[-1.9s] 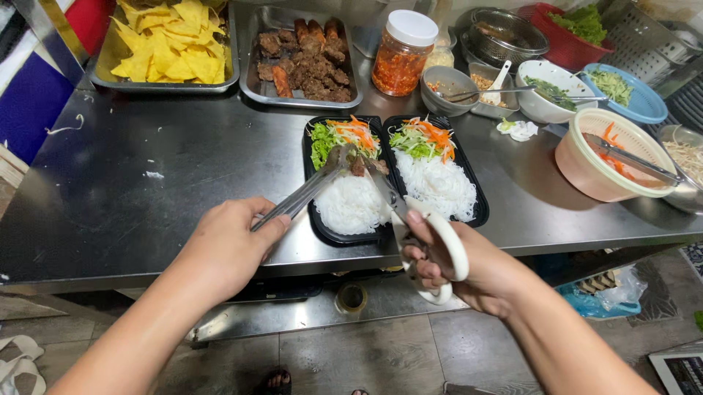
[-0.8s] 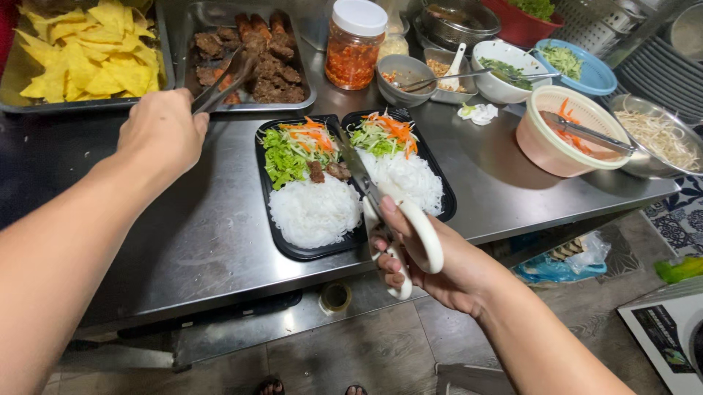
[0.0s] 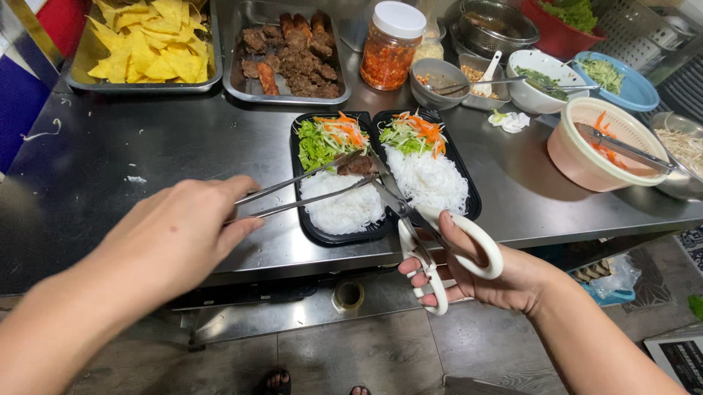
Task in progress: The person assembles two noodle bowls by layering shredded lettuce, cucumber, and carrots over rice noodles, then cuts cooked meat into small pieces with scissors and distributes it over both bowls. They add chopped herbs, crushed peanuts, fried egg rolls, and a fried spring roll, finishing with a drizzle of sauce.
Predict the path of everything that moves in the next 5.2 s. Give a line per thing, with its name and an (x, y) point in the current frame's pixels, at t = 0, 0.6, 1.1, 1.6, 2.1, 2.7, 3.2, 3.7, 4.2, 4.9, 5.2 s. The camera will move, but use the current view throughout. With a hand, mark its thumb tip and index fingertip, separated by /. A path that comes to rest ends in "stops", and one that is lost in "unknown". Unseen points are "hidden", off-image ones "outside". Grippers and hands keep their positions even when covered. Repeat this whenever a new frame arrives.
metal tongs: (291, 193) (276, 205) (283, 211) (260, 187) (226, 75) (224, 83) (213, 80) (282, 185) (270, 190) (269, 215) (269, 216)
white-handled kitchen scissors: (408, 212) (406, 209) (401, 210) (403, 209) (425, 191) (407, 197) (399, 201) (418, 219) (405, 216) (398, 217) (398, 218)
grilled meat piece: hidden hidden hidden hidden hidden hidden (254, 77) (355, 165) (350, 165) (358, 169) (359, 170)
left hand: (257, 223)/(246, 194) (255, 222)/(265, 248) (257, 224)/(263, 249) (235, 198)/(231, 219) (213, 83)/(189, 103) (221, 81)/(184, 86) (200, 93)/(170, 84) (251, 210)/(241, 177) (239, 217)/(223, 186) (237, 228)/(249, 254) (234, 230)/(248, 255)
right hand: (445, 213)/(409, 241) (417, 218)/(414, 238) (420, 207)/(403, 239) (410, 213)/(416, 237) (438, 191)/(438, 231) (417, 207)/(414, 237) (409, 209)/(407, 237) (469, 233)/(417, 244) (445, 223)/(403, 240) (410, 222)/(402, 243) (409, 229)/(404, 247)

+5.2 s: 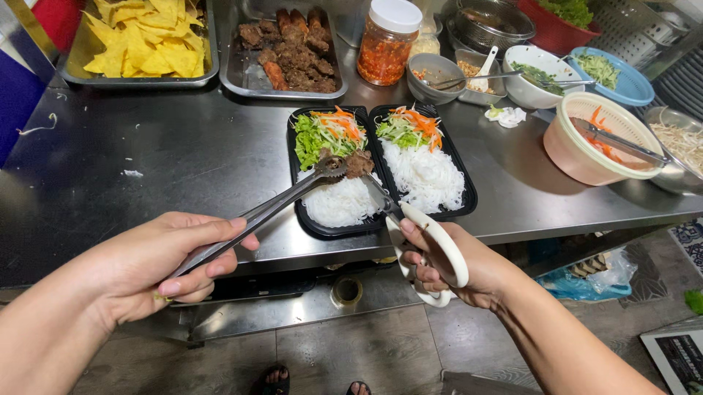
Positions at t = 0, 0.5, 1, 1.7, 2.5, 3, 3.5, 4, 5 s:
metal tongs: (267, 211) (268, 218) (272, 213) (243, 127) (235, 69) (253, 86) (261, 148) (248, 162) (266, 200)
white-handled kitchen scissors: (395, 212) (394, 212) (398, 216) (417, 186) (409, 198) (417, 189) (405, 194) (403, 189) (399, 193)
grilled meat piece: hidden hidden hidden hidden hidden (329, 78) (352, 158) (352, 158) (354, 148)
left hand: (232, 224)/(246, 249) (237, 229)/(251, 255) (252, 220)/(252, 251) (237, 132)/(224, 162) (229, 85)/(203, 90) (231, 93)/(220, 107) (250, 140)/(243, 177) (226, 155)/(234, 191) (241, 205)/(248, 236)
right hand: (406, 222)/(402, 241) (410, 216)/(396, 242) (404, 233)/(408, 252) (422, 204)/(438, 228) (408, 219)/(412, 234) (427, 191)/(416, 221) (416, 200)/(411, 230) (408, 212)/(410, 206) (417, 190)/(399, 221)

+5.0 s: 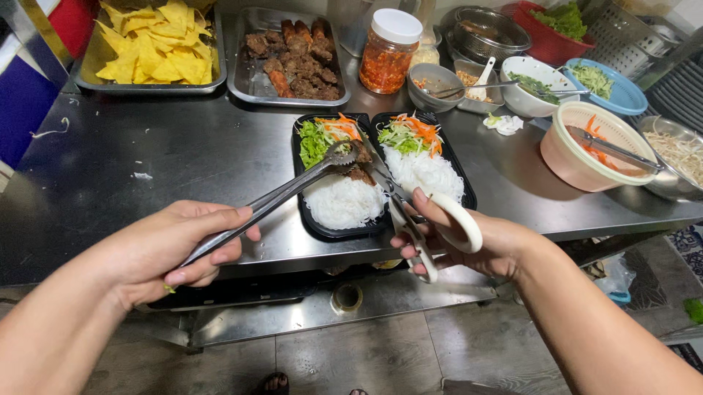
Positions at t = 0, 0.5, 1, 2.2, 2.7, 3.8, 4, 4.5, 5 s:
metal tongs: (269, 203) (259, 202) (232, 157) (347, 117) (228, 58) (315, 110) (350, 171) (369, 177) (365, 163)
white-handled kitchen scissors: (400, 197) (400, 195) (425, 180) (501, 193) (460, 170) (470, 193) (474, 211) (460, 202) (469, 200)
grilled meat piece: (356, 154) (355, 165) (335, 110) (447, 162) (447, 162) (447, 162) (447, 162) hidden hidden
grilled meat piece: hidden hidden hidden hidden (254, 52) (385, 73) (427, 140) (436, 158) (433, 157)
left hand: (245, 208)/(251, 239) (235, 201)/(239, 232) (198, 161)/(211, 194) (340, 120)/(326, 145) (227, 65)/(221, 77) (287, 119)/(290, 142) (322, 173)/(320, 198) (345, 180)/(344, 202) (349, 173)/(328, 187)
right hand: (418, 195)/(400, 226) (406, 195)/(417, 220) (426, 195)/(438, 216) (497, 206)/(510, 232) (458, 194)/(460, 210) (482, 204)/(476, 233) (496, 214)/(467, 238) (457, 202)/(463, 233) (482, 196)/(469, 223)

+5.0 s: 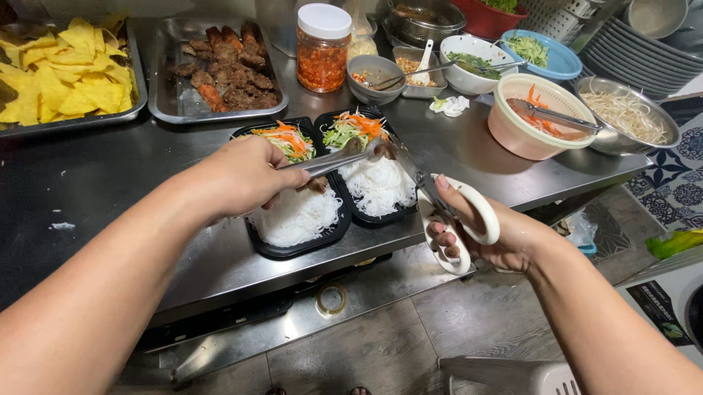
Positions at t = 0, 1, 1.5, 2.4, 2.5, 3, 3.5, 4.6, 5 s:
metal tongs: (319, 166) (312, 178) (307, 163) (157, 86) (159, 91) (157, 76) (324, 152) (328, 200) (344, 216)
grilled meat piece: hidden hidden hidden hidden hidden (184, 39) (387, 109) (385, 149) (394, 158)
left hand: (303, 179)/(284, 196) (293, 189)/(290, 207) (291, 170)/(271, 188) (150, 88)/(156, 104) (153, 94)/(159, 104) (155, 90)/(157, 108) (300, 164)/(302, 186) (301, 216)/(310, 239) (325, 229)/(335, 253)
right hand: (437, 181)/(430, 209) (415, 185)/(424, 207) (439, 172)/(447, 223) (427, 189)/(427, 221) (425, 190)/(426, 220) (427, 175)/(425, 205) (438, 177)/(415, 218) (437, 187)/(414, 228) (436, 187)/(437, 218)

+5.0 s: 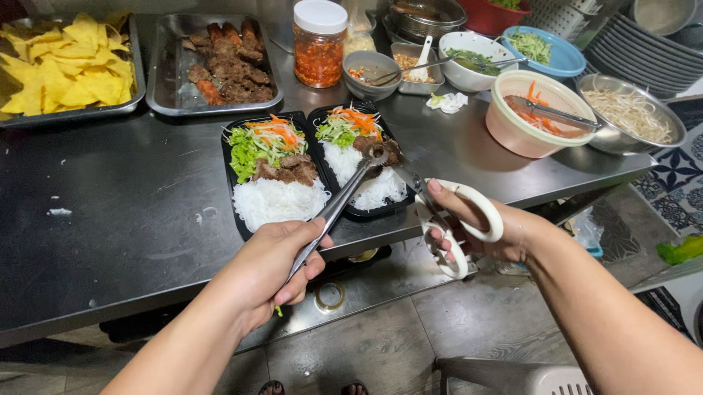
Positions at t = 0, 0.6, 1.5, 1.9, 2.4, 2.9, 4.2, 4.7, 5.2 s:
metal tongs: (335, 211) (330, 206) (328, 203) (330, 187) (322, 168) (335, 175) (310, 191) (322, 199) (293, 176)
white-handled kitchen scissors: (423, 191) (415, 182) (421, 180) (429, 182) (451, 157) (437, 189) (424, 184) (432, 178) (449, 165)
grilled meat piece: (386, 153) (377, 151) (373, 151) (369, 146) (378, 149) stops
left hand: (316, 223)/(326, 247) (312, 221)/(321, 243) (310, 213)/(317, 235) (320, 205)/(309, 224) (313, 193)/(295, 200) (324, 198)/(310, 209) (300, 197)/(304, 227) (309, 205)/(316, 232) (279, 183)/(287, 214)
right hand: (428, 182)/(429, 215) (422, 185)/(417, 211) (427, 188)/(430, 211) (435, 194)/(439, 214) (447, 178)/(465, 195) (428, 211)/(453, 210) (421, 217)/(441, 203) (429, 207)/(450, 199) (445, 194)/(463, 193)

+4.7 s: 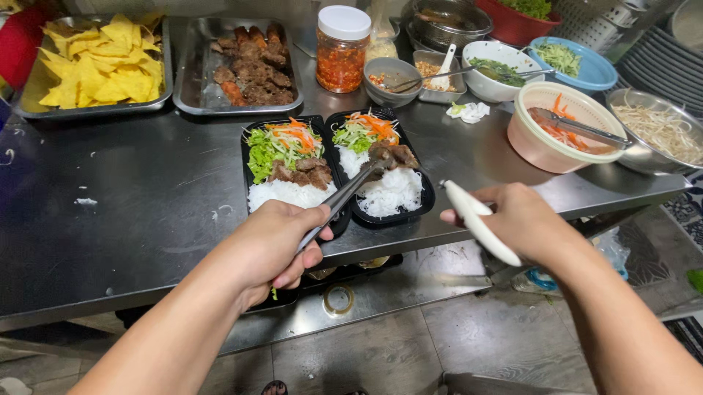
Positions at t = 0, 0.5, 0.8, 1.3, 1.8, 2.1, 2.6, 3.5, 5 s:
metal tongs: (335, 204) (307, 179) (287, 162) (190, 121) (174, 94) (172, 110) (203, 105) (353, 243) (340, 246)
white-handled kitchen scissors: (448, 189) (467, 176) (446, 186) (458, 127) (431, 131) (435, 151) (453, 142) (428, 193) (432, 187)
grilled meat piece: hidden (223, 74) (223, 74) (223, 74) (223, 74) (226, 79) (261, 43) (430, 169) (428, 173)
left hand: (321, 210)/(327, 237) (294, 186)/(299, 217) (268, 170)/(278, 204) (177, 119)/(187, 150) (168, 100)/(164, 126) (156, 109)/(155, 136) (181, 115)/(187, 144) (341, 256)/(356, 293) (325, 253)/(337, 289)
right hand: (444, 219)/(467, 211) (461, 206)/(480, 205) (452, 210)/(467, 206) (461, 149)/(482, 167) (432, 154)/(441, 170) (433, 172)/(441, 189) (459, 148)/(448, 172) (445, 194)/(436, 223) (441, 200)/(433, 215)

